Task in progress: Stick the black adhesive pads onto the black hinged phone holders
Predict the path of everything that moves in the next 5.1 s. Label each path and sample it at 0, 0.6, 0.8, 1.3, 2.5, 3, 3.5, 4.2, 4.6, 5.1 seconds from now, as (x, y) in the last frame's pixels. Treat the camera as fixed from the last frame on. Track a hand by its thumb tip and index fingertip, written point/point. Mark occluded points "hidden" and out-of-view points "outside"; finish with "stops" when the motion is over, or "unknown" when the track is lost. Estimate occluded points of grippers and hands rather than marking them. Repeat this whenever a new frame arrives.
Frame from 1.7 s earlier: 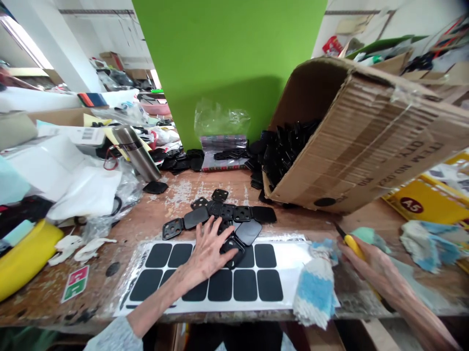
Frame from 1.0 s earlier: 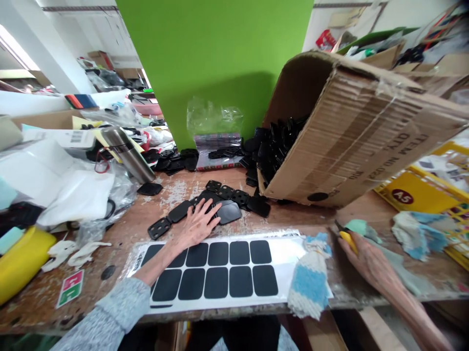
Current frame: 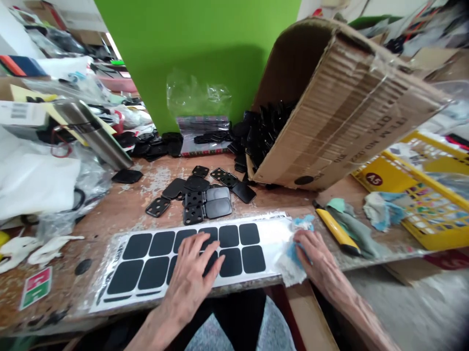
blue and white knit cloth: (295, 252) (337, 215) (340, 215) (331, 228) stops
white backing sheet of black pads: (202, 257) (202, 257) (202, 257) (208, 262) (209, 266) (214, 259) stops
black hinged phone holder: (166, 197) (166, 197) (166, 197) (166, 197) (166, 197) (166, 197) (166, 198) (168, 207) stops
left hand: (218, 257)/(220, 243) (218, 265)/(222, 247) (217, 266)/(222, 248) (216, 267)/(223, 250) (213, 269)/(220, 250) (161, 249)/(158, 233) (167, 210)/(161, 203) (222, 259)/(223, 238) (231, 260)/(234, 243) (217, 261)/(233, 241)
right hand: (303, 244)/(294, 239) (296, 219)/(283, 211) (293, 226)/(282, 227) (276, 217)/(267, 218) unknown

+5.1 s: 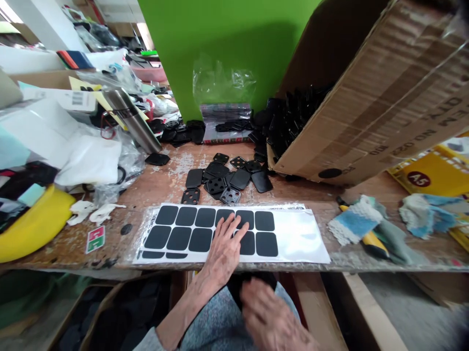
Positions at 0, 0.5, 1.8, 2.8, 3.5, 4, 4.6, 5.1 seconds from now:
black adhesive pad: (266, 244) (266, 244) (265, 245) (266, 246) (302, 237) (291, 254) (278, 254) (248, 265)
black hinged phone holder: (224, 192) (224, 192) (224, 192) (224, 192) (224, 192) (224, 185) (217, 217) (233, 239)
left hand: (233, 239)/(249, 224) (240, 236)/(246, 224) (247, 237)/(249, 223) (247, 237)/(249, 223) (246, 224)/(246, 213) (240, 188)/(240, 174) (211, 204)/(226, 206) (219, 222)/(243, 228)
right hand: (252, 302)/(240, 290) (261, 274)/(248, 261) (268, 236)/(262, 234) (268, 238)/(262, 235) (312, 236)/(307, 230) (306, 256)/(300, 248) (296, 256)/(292, 253) (266, 258)/(260, 264)

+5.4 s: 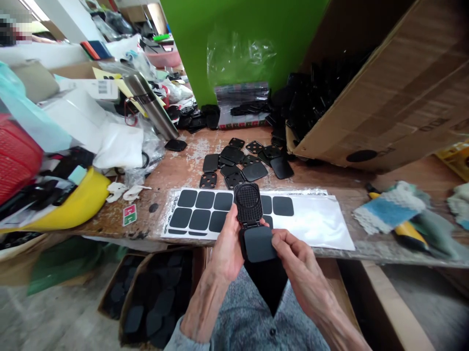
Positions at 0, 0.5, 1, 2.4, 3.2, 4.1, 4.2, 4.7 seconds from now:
black adhesive pad: (259, 244) (256, 244) (255, 244) hidden (202, 224) stops
black adhesive pad: (283, 206) (283, 206) (283, 206) (283, 206) (281, 206) (325, 238) (324, 239) (305, 241)
black hinged phone holder: (252, 223) (251, 225) (250, 225) (206, 203) (207, 212) stops
black hinged phone holder: (245, 175) (245, 175) (245, 175) (245, 175) (245, 175) (246, 171) (247, 170) (255, 200)
left hand: (238, 206)/(260, 210) (238, 207)/(259, 211) (237, 208)/(258, 211) (219, 202)/(216, 192) (270, 217)/(267, 199) (249, 180)/(255, 165) (252, 179)/(255, 162) (250, 190)/(268, 193)
right hand: (277, 235)/(273, 242) (273, 235)/(269, 243) (270, 236)/(265, 241) (283, 203)/(275, 198) (283, 198)/(277, 200) (343, 243)/(337, 242) (343, 243)/(336, 244) (324, 242)/(319, 244)

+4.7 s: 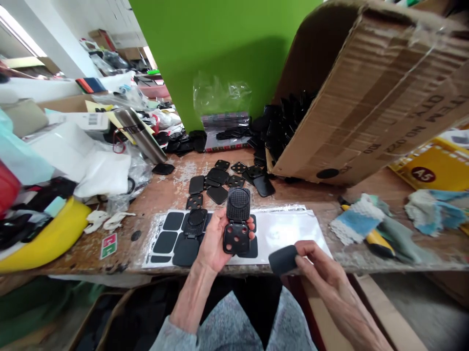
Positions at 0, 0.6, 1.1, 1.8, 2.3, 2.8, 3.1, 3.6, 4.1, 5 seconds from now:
black adhesive pad: (284, 259) (250, 262) (245, 260) (244, 260) (243, 261) (242, 262) (242, 262) (203, 254) (188, 250) (167, 244)
black hinged phone holder: (237, 221) (241, 240) (243, 242) (242, 242) (242, 242) (240, 243) (240, 243) (207, 234) (172, 224) (172, 230)
left hand: (231, 212)/(248, 214) (230, 225)/(251, 228) (230, 227)/(251, 229) (230, 228)/(250, 230) (230, 228)/(250, 232) (229, 230)/(250, 235) (228, 231)/(249, 235) (200, 225)/(205, 222) (192, 229)/(194, 221) (229, 245)/(235, 229)
right hand: (299, 259)/(296, 261) (268, 255)/(266, 263) (261, 253)/(260, 263) (258, 253)/(258, 263) (258, 256)/(258, 263) (255, 259)/(257, 266) (256, 261)/(257, 267) (255, 250)/(253, 249) (248, 242)/(240, 237) (256, 240)/(252, 241)

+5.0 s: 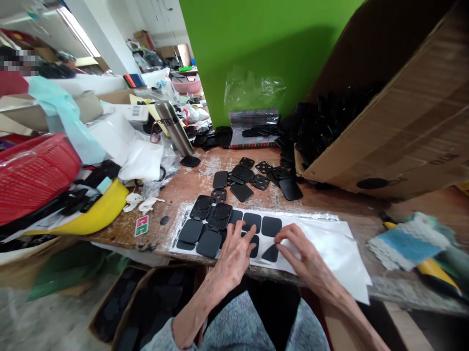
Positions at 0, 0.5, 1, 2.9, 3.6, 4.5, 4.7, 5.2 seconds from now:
black adhesive pad: (270, 253) (304, 238) (304, 237) (264, 264) (263, 263) (252, 259) (230, 247) (216, 242)
black hinged phone holder: (219, 187) (221, 185) (220, 175) (260, 243) (260, 243) (248, 239) (230, 231) (220, 227)
left hand: (252, 243)/(258, 228) (231, 188)/(222, 177) (225, 174)/(226, 174) (248, 227)/(269, 232) (249, 227)/(270, 233) (221, 220)/(218, 211) (202, 216)/(190, 205) (193, 216)/(191, 206)
right hand: (283, 243)/(279, 243) (318, 237)/(316, 231) (320, 238)/(317, 236) (280, 262)/(274, 263) (279, 260)/(276, 265) (260, 252)/(261, 255) (238, 239)/(243, 242) (224, 242)/(227, 236)

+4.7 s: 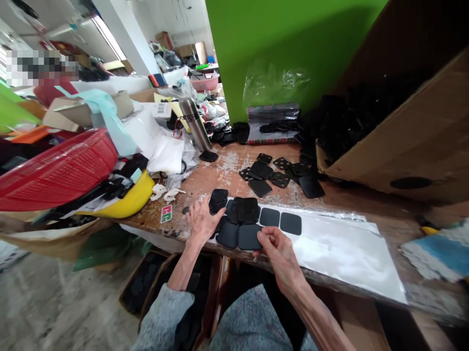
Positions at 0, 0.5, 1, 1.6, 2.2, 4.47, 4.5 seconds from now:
black adhesive pad: (250, 237) (236, 232) hidden hidden hidden hidden hidden
black hinged phone holder: (232, 223) (232, 223) (235, 226) (236, 228) (176, 326) (187, 211) (187, 210)
black hinged phone holder: (215, 209) (211, 208) (236, 223) (236, 226) (175, 323) (189, 210) (190, 208)
black hinged phone holder: (248, 223) (237, 220) (237, 221) (236, 225) (173, 321) (188, 211) (188, 209)
left hand: (222, 208)/(210, 197) (214, 206)/(211, 197) (238, 217)/(235, 211) (241, 220)/(236, 209) (170, 316)/(169, 299) unknown
right hand: (259, 230)/(262, 234) (244, 233)/(246, 228) (243, 233)/(245, 227) (239, 233)/(245, 226) (182, 329)/(184, 328) (294, 254)/(288, 248) (301, 241)/(294, 237)

